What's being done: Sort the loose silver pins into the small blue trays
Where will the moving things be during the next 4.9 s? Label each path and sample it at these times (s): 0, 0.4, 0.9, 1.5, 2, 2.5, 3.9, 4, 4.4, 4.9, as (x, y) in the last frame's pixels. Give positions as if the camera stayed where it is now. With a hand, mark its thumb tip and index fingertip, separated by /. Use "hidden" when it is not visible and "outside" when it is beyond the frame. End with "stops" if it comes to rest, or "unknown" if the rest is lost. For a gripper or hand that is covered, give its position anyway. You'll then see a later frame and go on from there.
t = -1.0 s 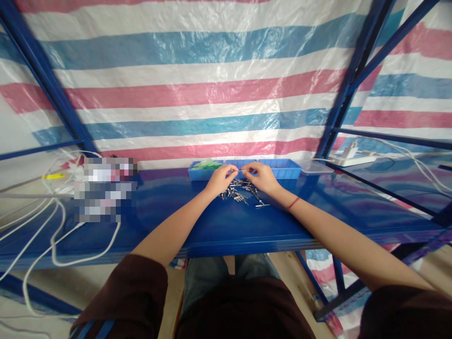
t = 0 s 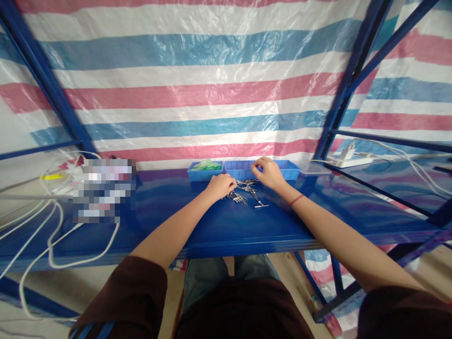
thin silver pin: hidden hidden (240, 174) (240, 174) (241, 174) (259, 163) hidden hidden hidden hidden
right hand: (254, 167)/(252, 169) (246, 177)/(245, 180) (241, 176)/(240, 178) (242, 173)/(241, 174) (244, 176)/(242, 178) (260, 159)/(256, 169) (242, 179)/(241, 180) (241, 179)/(241, 180) (243, 179)/(242, 181) (243, 175)/(243, 178)

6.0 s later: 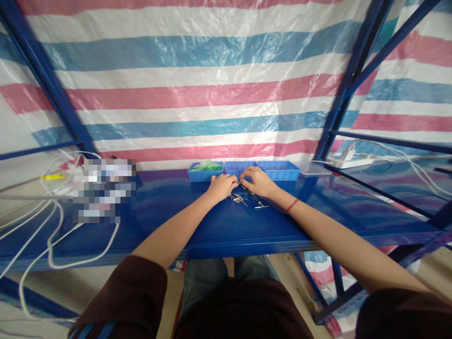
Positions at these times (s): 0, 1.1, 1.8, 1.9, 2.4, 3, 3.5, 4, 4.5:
thin silver pin: hidden (239, 176) (242, 170) (241, 170) (261, 159) hidden hidden hidden hidden
left hand: (237, 184)/(236, 185) (240, 173)/(239, 173) (237, 173)/(238, 171) (236, 173)/(238, 172) (232, 176)/(237, 173) (235, 186)/(235, 189) (238, 179)/(239, 176) (239, 175)/(238, 176) (238, 173)/(239, 174)
right hand: (242, 180)/(240, 181) (239, 180)/(241, 184) (245, 171)/(244, 170) (244, 172)/(243, 170) (264, 159)/(264, 166) (243, 178)/(243, 182) (239, 181)/(239, 185) (239, 180)/(240, 184) (243, 173)/(243, 173)

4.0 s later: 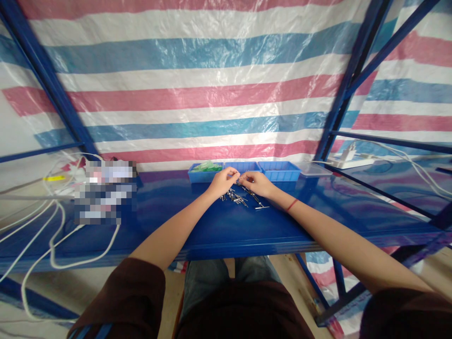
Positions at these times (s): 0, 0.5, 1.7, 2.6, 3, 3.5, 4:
thin silver pin: hidden hidden hidden (242, 174) (242, 173) (240, 172) (247, 165)
left hand: (239, 175)/(238, 176) (238, 174)/(239, 175) (237, 188)/(242, 186) (239, 177)/(241, 180) (242, 179)/(244, 181) (239, 175)/(239, 175) (239, 175)/(237, 171)
right hand: (239, 181)/(240, 185) (244, 174)/(244, 174) (243, 190)/(242, 192) (243, 175)/(243, 173) (243, 173)/(242, 174) (242, 174)/(239, 173) (249, 168)/(250, 174)

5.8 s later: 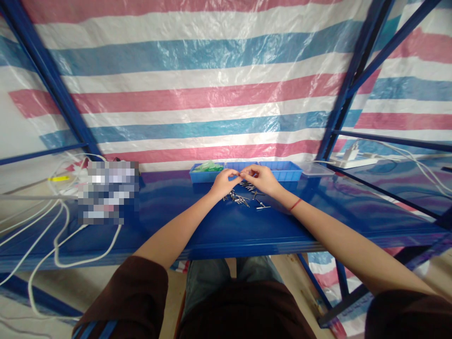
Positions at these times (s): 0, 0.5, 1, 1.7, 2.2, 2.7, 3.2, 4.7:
thin silver pin: (240, 173) (249, 166) hidden hidden hidden hidden hidden hidden
thin silver pin: hidden hidden hidden (246, 186) (242, 181) (243, 177) (244, 178) hidden
left hand: (242, 178)/(241, 177) (239, 174)/(238, 171) (241, 186)/(242, 187) (242, 189)/(243, 189) (240, 184)/(239, 181) (241, 179)/(241, 180) (242, 178)/(243, 179) (246, 190)/(245, 194)
right hand: (243, 175)/(241, 175) (252, 168)/(254, 172) (251, 182)/(249, 184) (252, 188)/(247, 189) (248, 183)/(244, 184) (242, 182)/(242, 182) (245, 183)/(243, 184) (256, 171)/(254, 174)

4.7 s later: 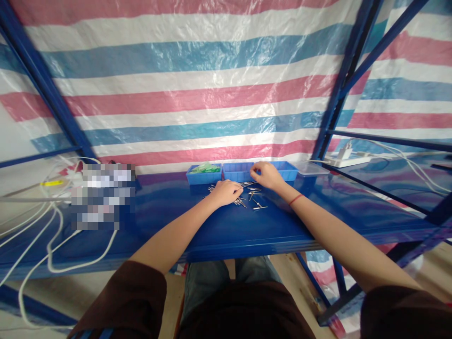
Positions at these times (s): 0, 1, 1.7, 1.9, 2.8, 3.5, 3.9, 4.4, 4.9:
left hand: (242, 191)/(242, 194) (238, 180)/(239, 179) (238, 178)/(238, 178) (237, 178)/(236, 176) (241, 192)/(242, 195) (235, 175)/(237, 179) (237, 177)/(237, 175) (235, 176)/(235, 175) (238, 179)/(238, 176)
right hand: (252, 172)/(250, 174) (240, 177)/(240, 172) (239, 175)/(239, 175) (241, 176)/(240, 177) (247, 167)/(247, 176) (240, 175)/(238, 174) (240, 175)/(239, 174) (241, 178)/(238, 177) (239, 178)/(236, 178)

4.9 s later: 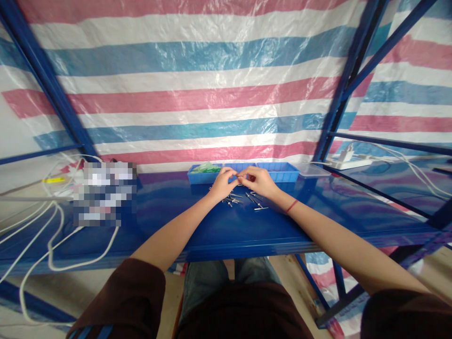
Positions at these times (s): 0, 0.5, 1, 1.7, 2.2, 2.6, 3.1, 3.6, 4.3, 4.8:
thin silver pin: hidden hidden hidden (240, 176) (241, 175) (241, 175) (253, 166) hidden hidden hidden
left hand: (240, 180)/(239, 177) (237, 174)/(236, 171) (244, 192)/(249, 189) (239, 179)/(241, 181) (242, 180)/(243, 179) (238, 177)/(236, 175) (237, 176)/(238, 173) (225, 165)/(231, 169) (238, 179)/(240, 177) (239, 176)/(239, 176)
right hand: (241, 178)/(237, 179) (244, 175)/(241, 174) (266, 160)/(262, 167) (241, 180)/(239, 179) (241, 177)/(241, 177) (243, 177)/(243, 179) (253, 166)/(255, 175) (228, 199)/(221, 197) (241, 181)/(240, 176) (239, 180)/(238, 179)

